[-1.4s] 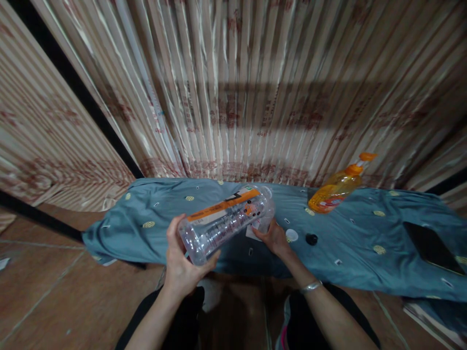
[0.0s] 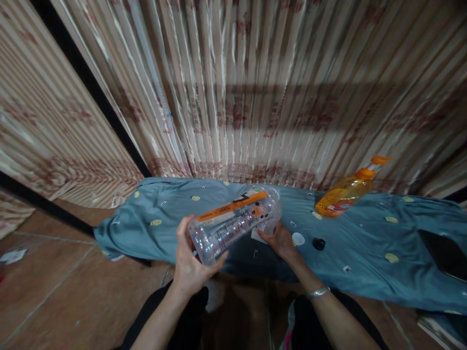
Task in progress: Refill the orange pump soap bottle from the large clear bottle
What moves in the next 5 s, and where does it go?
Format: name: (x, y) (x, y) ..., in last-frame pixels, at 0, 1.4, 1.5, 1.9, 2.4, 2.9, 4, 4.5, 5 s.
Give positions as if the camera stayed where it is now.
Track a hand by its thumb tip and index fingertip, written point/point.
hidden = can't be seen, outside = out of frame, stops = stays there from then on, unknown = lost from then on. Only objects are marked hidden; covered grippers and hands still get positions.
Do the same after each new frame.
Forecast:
left hand: (222, 248)/(193, 217) (222, 248)/(192, 218) (223, 249)/(192, 218) (223, 248)/(192, 222) (224, 247)/(192, 221) (225, 253)/(188, 224) (221, 248)/(189, 228) stops

